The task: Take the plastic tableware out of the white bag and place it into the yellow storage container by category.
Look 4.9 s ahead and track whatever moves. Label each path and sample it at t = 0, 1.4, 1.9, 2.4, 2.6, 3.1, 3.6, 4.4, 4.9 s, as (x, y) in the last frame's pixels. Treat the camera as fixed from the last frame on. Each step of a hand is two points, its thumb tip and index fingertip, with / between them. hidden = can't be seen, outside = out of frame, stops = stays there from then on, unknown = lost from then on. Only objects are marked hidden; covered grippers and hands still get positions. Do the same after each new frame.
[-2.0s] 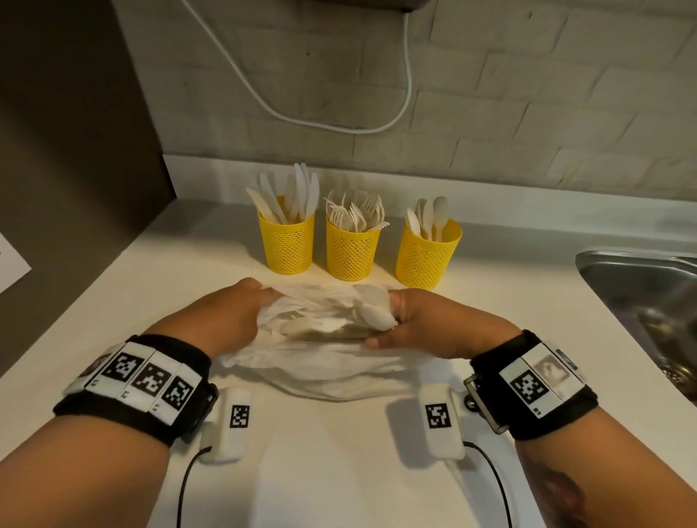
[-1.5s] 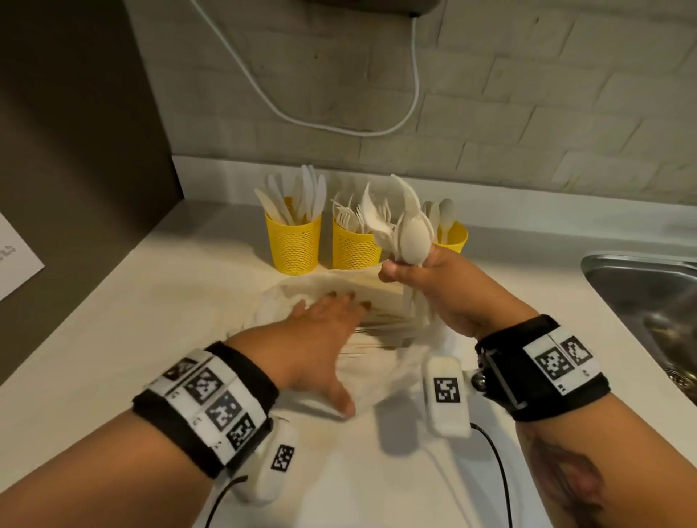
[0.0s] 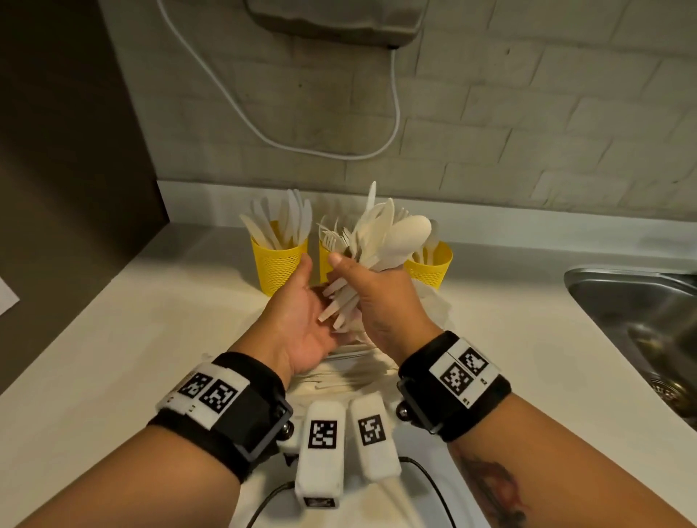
bunch of mixed plastic cutlery: (365, 256) (328, 275) (319, 277) (328, 275) (324, 275) (323, 283) (326, 277) (329, 264) (326, 270)
pair of plastic spoons: hidden (368, 270) (379, 266) (437, 234) hidden hidden hidden hidden hidden
bunch of plastic forks: hidden hidden hidden hidden hidden (351, 268) (366, 257) (362, 247) (354, 246)
left hand: (313, 253)/(361, 276) (341, 273)/(353, 263) (331, 274)/(340, 274) (341, 277)/(351, 283) (338, 276)/(347, 281) (345, 284)/(356, 279) (345, 284)/(357, 297) (335, 278)/(357, 254) (339, 300)/(362, 257)
right hand: (334, 259)/(338, 257) (357, 268)/(355, 271) (377, 253)/(372, 252) (428, 220)/(444, 216) (421, 226)/(458, 198) (341, 267)/(335, 281) (344, 268)/(345, 267) (330, 268)/(333, 273) (329, 268)/(331, 271)

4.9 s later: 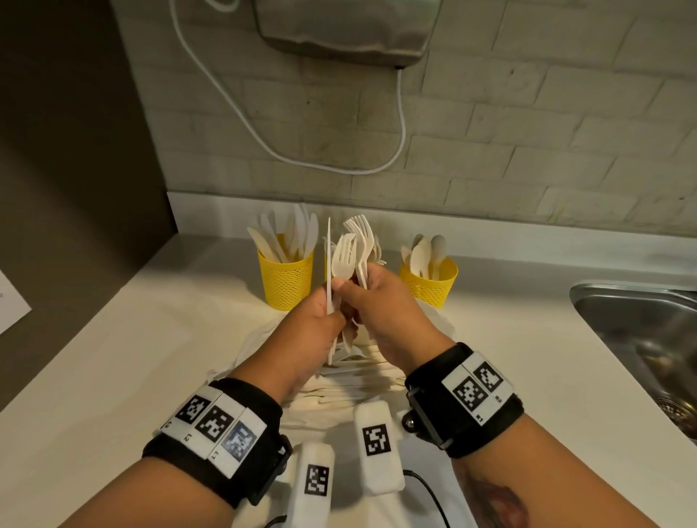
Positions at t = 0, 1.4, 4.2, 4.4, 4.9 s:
bunch of mixed plastic cutlery: (331, 285) (280, 271) hidden hidden hidden
bunch of plastic forks: (359, 261) (361, 226) hidden hidden hidden
left hand: (343, 315)/(367, 273) (295, 275)/(305, 282) unknown
right hand: (334, 283)/(336, 286) (355, 221)/(380, 187) unknown

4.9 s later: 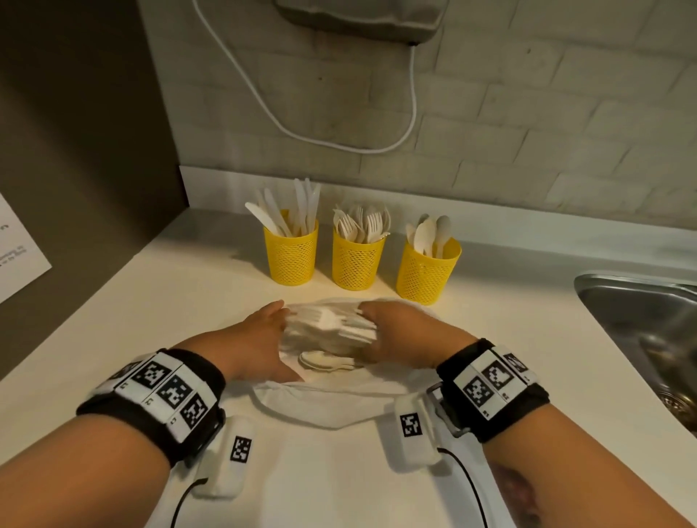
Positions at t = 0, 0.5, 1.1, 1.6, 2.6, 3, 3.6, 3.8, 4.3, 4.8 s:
large bunch of mixed plastic cutlery: (335, 327) (398, 213) (375, 219) (353, 244) (315, 277) (293, 280) (283, 282) (293, 280) (314, 280) (312, 281)
white plastic fork: hidden hidden hidden hidden (357, 265) (413, 167) (363, 220) hidden hidden hidden
left hand: (306, 381)/(292, 305) (319, 241)/(316, 242) (309, 243)/(352, 252) (344, 227)/(359, 248) (346, 282)/(350, 271) (321, 281)/(324, 282) (308, 278)/(312, 277) (323, 283)/(325, 280) (344, 282)/(349, 261) (346, 272)/(340, 255)
right hand: (350, 356)/(354, 335) (372, 219)/(370, 213) (324, 242)/(328, 225) (326, 269)/(318, 260) (357, 257)/(358, 266) (406, 177)/(446, 129) (372, 199)/(370, 174) (370, 222)/(359, 205) (330, 258)/(351, 275) (316, 273)/(342, 269)

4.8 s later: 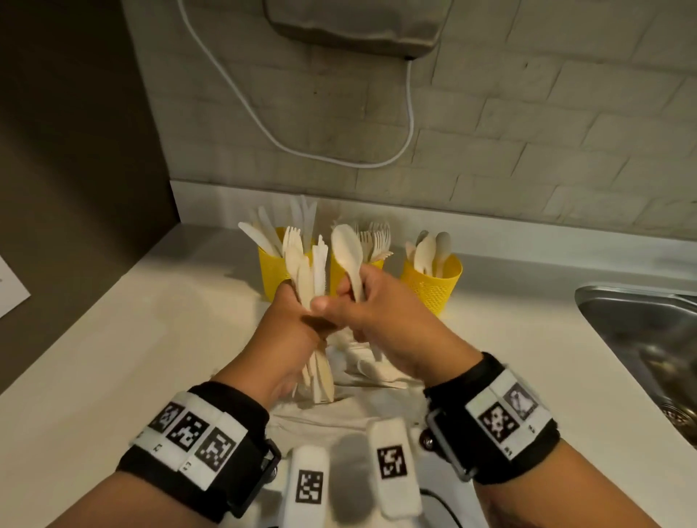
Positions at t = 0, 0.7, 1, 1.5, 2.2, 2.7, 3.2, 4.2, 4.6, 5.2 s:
large bunch of mixed plastic cutlery: (309, 307) (326, 303) (322, 302) (324, 300) (324, 299) (334, 297) (342, 299) (313, 307) (328, 295) (336, 300)
small bunch of plastic spoons: (355, 278) (369, 279) (369, 272) (386, 267) (442, 223) (375, 313) (384, 255) (433, 253) stops
left hand: (344, 298)/(338, 279) (348, 307)/(346, 279) (343, 301)/(344, 289) (340, 302)/(337, 285) (335, 302)/(339, 290) (355, 339)/(369, 313) (371, 324)/(372, 312) (333, 308)/(334, 290) (343, 293)/(345, 281) (348, 293)/(357, 278)
right hand: (314, 302)/(340, 297) (336, 291)/(347, 294) (336, 285)/(335, 284) (347, 270)/(360, 277) (451, 201)/(439, 204) (341, 285)/(347, 290) (337, 249)/(333, 256) (434, 234)/(473, 194) (391, 229)/(406, 212) (351, 273)/(339, 284)

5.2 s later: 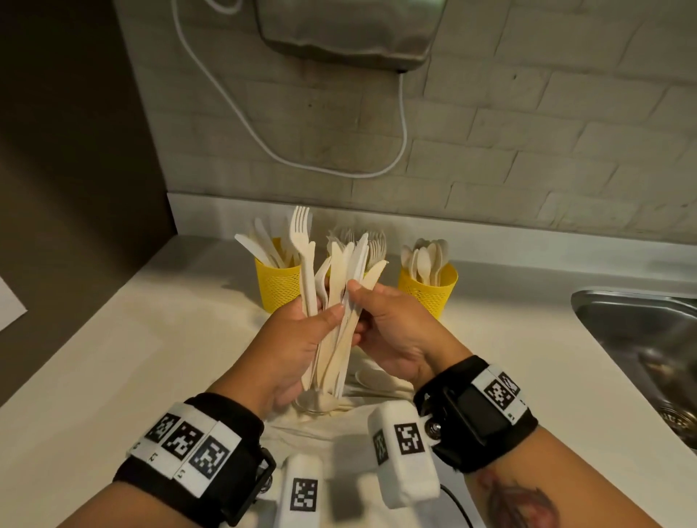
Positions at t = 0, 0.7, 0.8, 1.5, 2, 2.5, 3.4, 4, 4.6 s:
large bunch of mixed plastic cutlery: (332, 310) (338, 310) (333, 310) (321, 298) (325, 304) (336, 289) (286, 299) (200, 305) (246, 299)
bunch of plastic knives: hidden hidden hidden (371, 267) (359, 270) (390, 238) (338, 252) (278, 236) (271, 248)
left hand: (344, 303)/(353, 288) (353, 309)/(357, 290) (348, 306)/(358, 289) (349, 317)/(364, 337) (352, 336)/(366, 364) (346, 309)/(346, 325) (300, 297)/(319, 298) (214, 307)/(238, 315) (259, 298)/(277, 311)
right hand: (347, 284)/(334, 294) (344, 287)/(326, 286) (350, 282)/(330, 287) (337, 259)/(337, 251) (325, 279)/(310, 276) (370, 221)/(369, 223) (318, 254)/(313, 262) (270, 253)/(284, 241) (263, 209)/(267, 190)

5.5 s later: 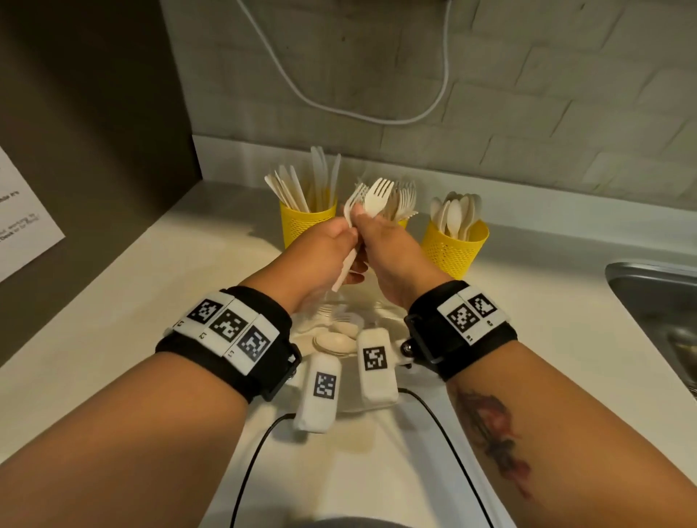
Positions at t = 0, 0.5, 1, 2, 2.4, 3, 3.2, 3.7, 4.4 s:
large bunch of mixed plastic cutlery: (357, 229) (339, 251) hidden hidden hidden hidden hidden hidden hidden
handful of plastic spoons and forks: hidden hidden hidden hidden hidden hidden hidden (358, 324) (394, 266)
left hand: (354, 227)/(372, 237) (359, 250)/(370, 263) unknown
right hand: (355, 207)/(344, 237) (341, 233)/(339, 236) unknown

